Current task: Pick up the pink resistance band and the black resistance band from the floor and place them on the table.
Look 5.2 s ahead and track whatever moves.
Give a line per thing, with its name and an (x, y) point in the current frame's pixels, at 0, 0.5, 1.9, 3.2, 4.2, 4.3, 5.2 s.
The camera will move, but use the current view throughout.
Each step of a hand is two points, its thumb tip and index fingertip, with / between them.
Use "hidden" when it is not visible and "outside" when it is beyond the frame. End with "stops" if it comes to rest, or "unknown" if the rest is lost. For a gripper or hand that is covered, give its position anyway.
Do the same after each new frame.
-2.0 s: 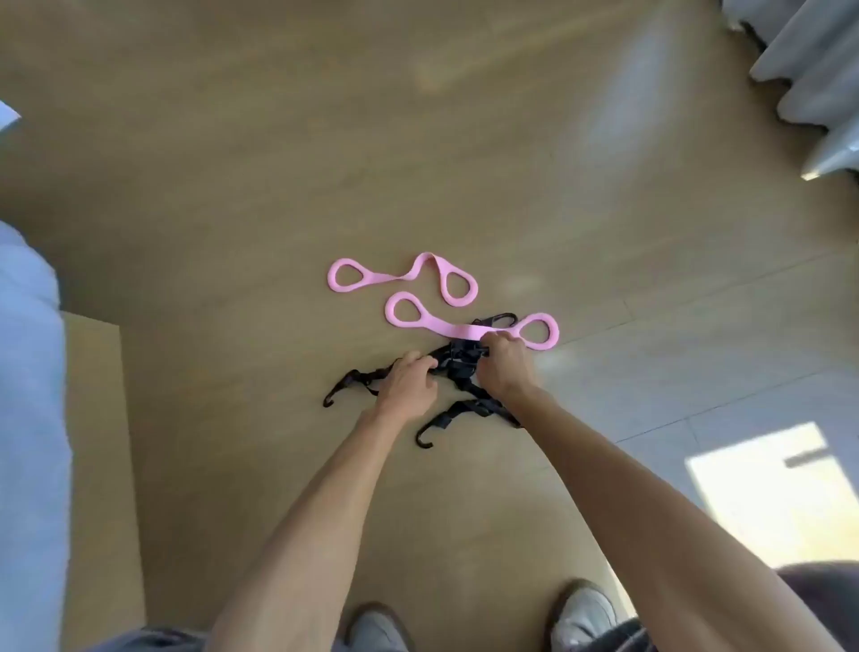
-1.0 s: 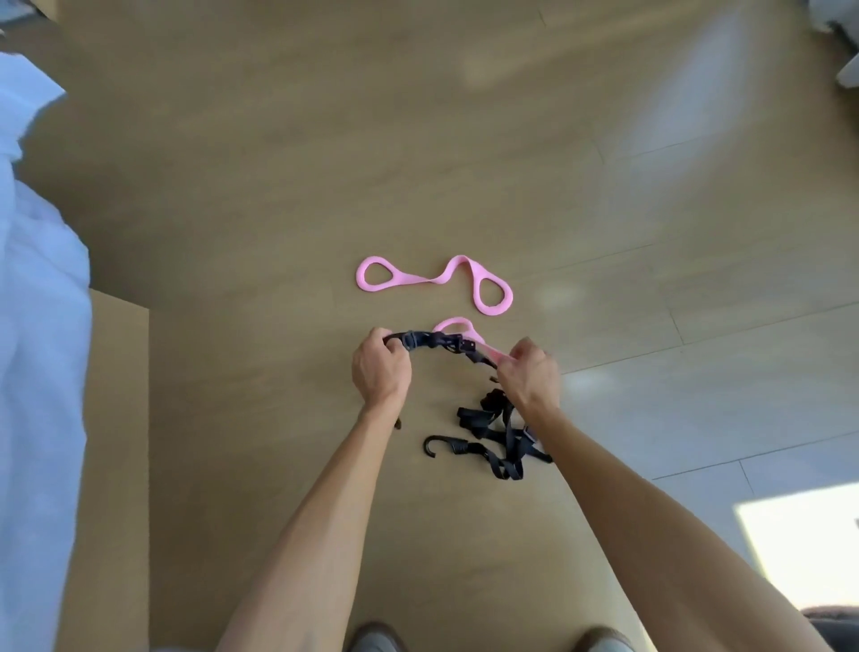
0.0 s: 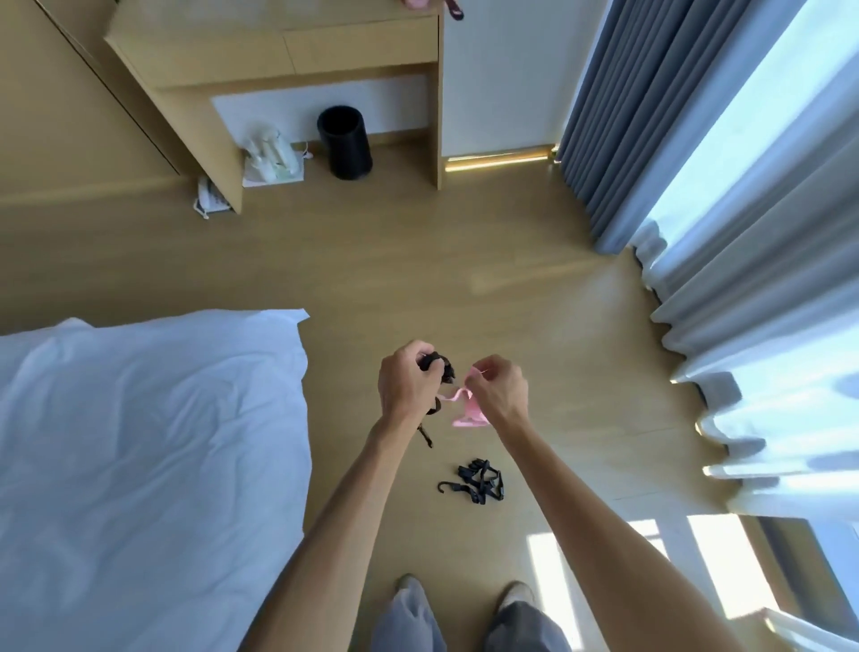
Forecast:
pink resistance band with loop handles: (472, 406) (380, 275) outside outside outside outside hidden
black strap band with hooks: (435, 383) (352, 241) outside outside outside outside hidden
left hand: (434, 363)/(435, 354) (352, 207)/(358, 196) outside outside outside outside (525, 114)/(555, 122)
right hand: (473, 380)/(468, 376) (424, 245)/(407, 225) outside outside outside outside (494, 117)/(526, 138)

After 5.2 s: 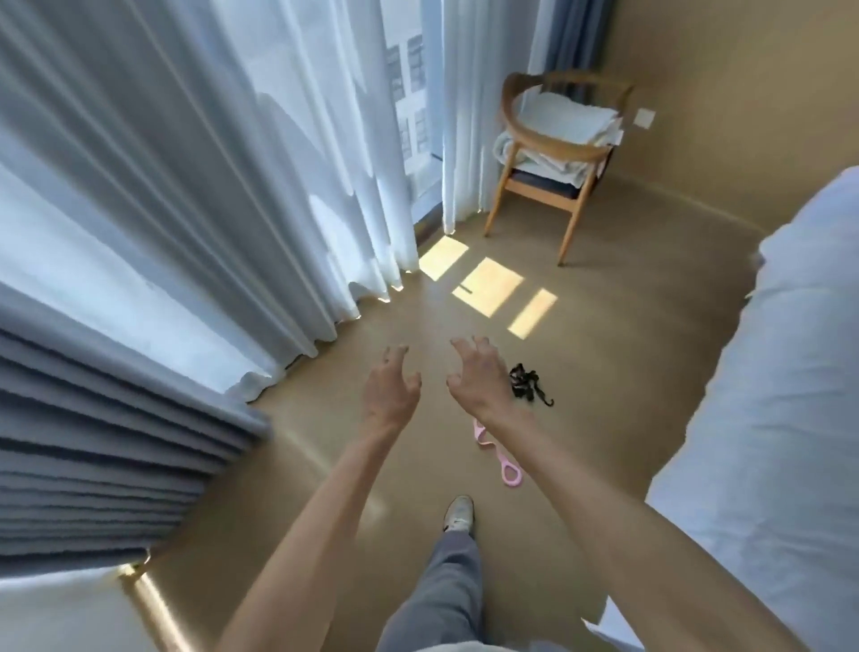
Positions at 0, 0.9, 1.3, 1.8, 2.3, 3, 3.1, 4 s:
pink resistance band with loop handles: (498, 452) (498, 452) (498, 452) (497, 445) (496, 443) (497, 417) (497, 415) (467, 334)
black strap band with hooks: (528, 384) (528, 384) (528, 384) (528, 384) (528, 384) (526, 395) (528, 400) (504, 329)
left hand: (415, 376)/(406, 351) (533, 357)/(530, 342) (510, 411)/(510, 412) (496, 438)/(494, 437) (493, 426)/(495, 429) (497, 408)/(496, 402) (497, 408)/(497, 398) (469, 329)/(474, 332)
right hand: (458, 378)/(456, 345) (570, 341)/(565, 333) (541, 391)/(539, 387) (531, 403)/(527, 399) (532, 408)/(529, 406) (535, 420)/(532, 417) (531, 425)/(531, 420) (509, 317)/(507, 319)

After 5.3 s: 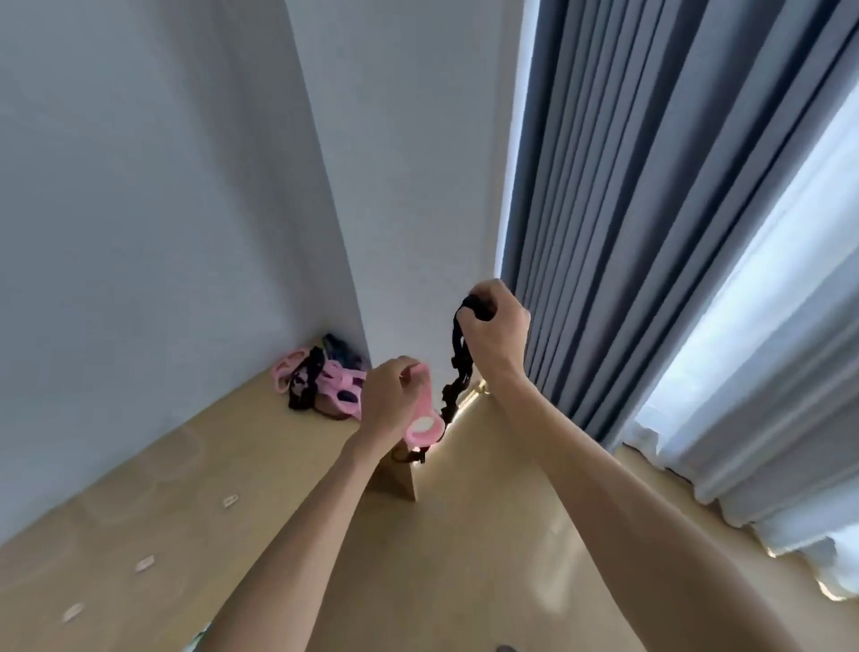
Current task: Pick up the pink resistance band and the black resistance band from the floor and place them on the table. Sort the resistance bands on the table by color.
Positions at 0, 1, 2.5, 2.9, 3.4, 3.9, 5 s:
pink resistance band with loop handles: (423, 409) (276, 311) (276, 339) (274, 344) (253, 319) (199, 294) (126, 355)
black strap band with hooks: (460, 363) (307, 331) (322, 368) (317, 365) (307, 359) (319, 378) (319, 378)
left hand: (424, 365)/(422, 369) (280, 314)/(284, 312) (294, 371)/(298, 358) (288, 376)/(294, 359) (262, 324)/(265, 336) (207, 293)/(217, 289) (108, 357)/(116, 353)
right hand: (469, 314)/(466, 301) (289, 292)/(283, 288) (318, 352)/(314, 351) (310, 366)/(309, 364) (298, 353)/(301, 350) (227, 301)/(223, 301) (128, 373)/(141, 369)

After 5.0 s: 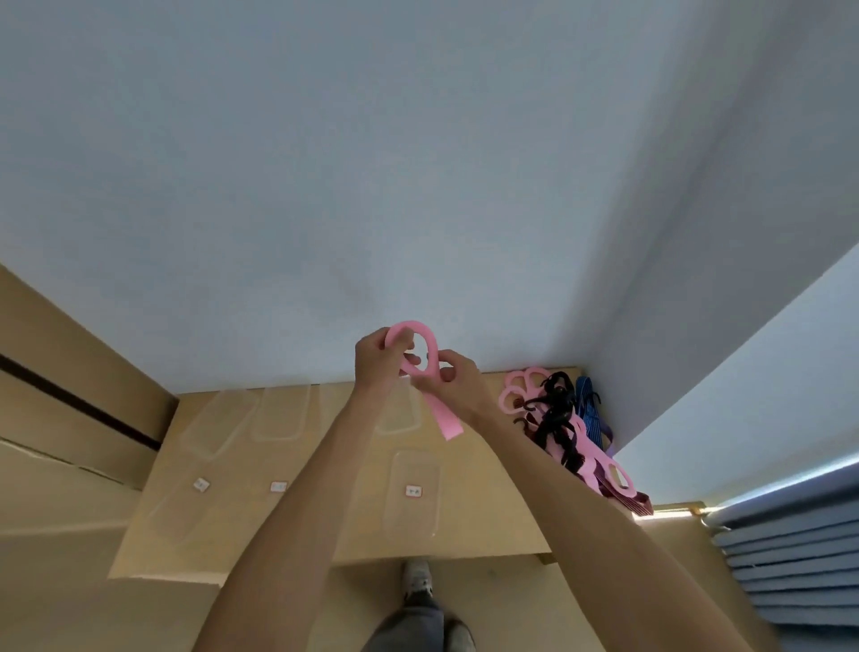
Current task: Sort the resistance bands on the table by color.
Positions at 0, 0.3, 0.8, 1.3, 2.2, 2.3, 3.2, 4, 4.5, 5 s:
pink resistance band with loop handles: (428, 378) (396, 419) (307, 457) (222, 507) (199, 512) stops
black strap band with hooks: (536, 422) (536, 422) (536, 422) (536, 422) (536, 422) (536, 422) (536, 422) (536, 422) (530, 442) (535, 439)
left hand: (405, 342)/(413, 341) (359, 398)/(365, 391) (268, 456)/(273, 446) (179, 491)/(180, 494) (146, 484)/(156, 477) (149, 485)/(159, 473) (307, 422)/(311, 401) (548, 452)/(551, 445) (553, 410)/(551, 412) (565, 399)/(555, 400)
right hand: (414, 376)/(424, 371) (401, 428)/(395, 400) (310, 487)/(310, 449) (203, 531)/(217, 495) (187, 523)/(192, 501) (188, 525)/(194, 503) (335, 464)/(347, 430) (606, 500)/(609, 472) (593, 443)/(589, 430) (562, 425)/(573, 391)

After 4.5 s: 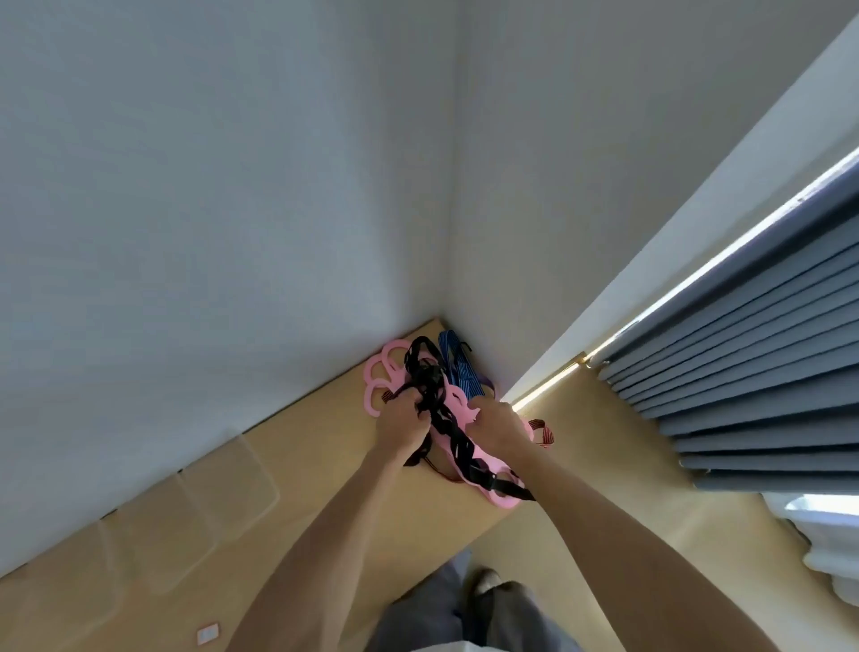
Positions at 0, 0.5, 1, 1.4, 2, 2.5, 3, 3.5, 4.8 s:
black strap band with hooks: (417, 433) (420, 428) (392, 385) (369, 319) (348, 391) (295, 449) (138, 572) outside (215, 629)
black strap band with hooks: (448, 423) (446, 419) (468, 404) (433, 438) stops
left hand: (421, 409)/(421, 411) (429, 389)/(419, 396) (377, 393)/(387, 388) (354, 352)/(363, 327) (339, 378)/(328, 356) (233, 500)/(214, 473) outside/(68, 635) outside outside/(173, 631)
right hand: (475, 427)/(468, 406) (437, 423)/(435, 370) (441, 361)/(446, 339) (390, 362)/(408, 305) (357, 464)/(364, 435) (314, 521)/(316, 496) (142, 630)/(146, 607) outside outside/(237, 620)

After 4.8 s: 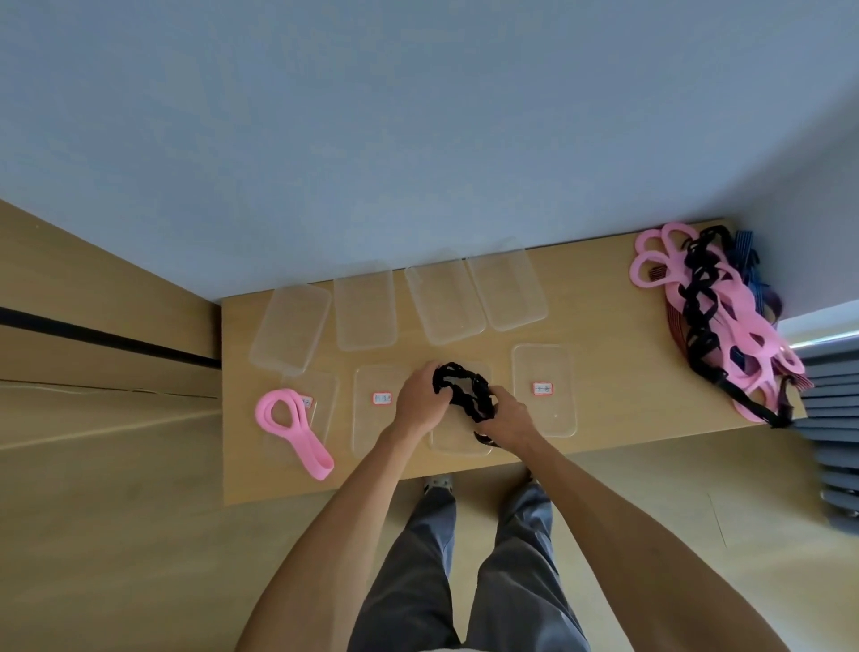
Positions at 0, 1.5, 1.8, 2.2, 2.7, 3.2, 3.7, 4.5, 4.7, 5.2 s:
black strap band with hooks: (464, 394) (483, 406) stops
black strap band with hooks: (703, 323) (703, 323) (710, 295) (797, 237) outside (785, 31) (620, 219) (518, 295) (490, 344) (472, 394)
left hand: (444, 390)/(451, 374) (733, 301)/(720, 302) (727, 274)/(727, 276) (847, 162)/outside outside outside (574, 226)/(578, 170) (508, 257)/(492, 259) (483, 311)/(468, 319) (455, 370)/(456, 366)
right hand: (480, 427)/(486, 394) (782, 303)/(768, 284) (788, 283)/(771, 266) (794, 213)/(790, 179) outside (743, 151)/(742, 149) (640, 203)/(625, 184) (530, 323)/(532, 280) (519, 360)/(506, 328) (491, 411)/(483, 395)

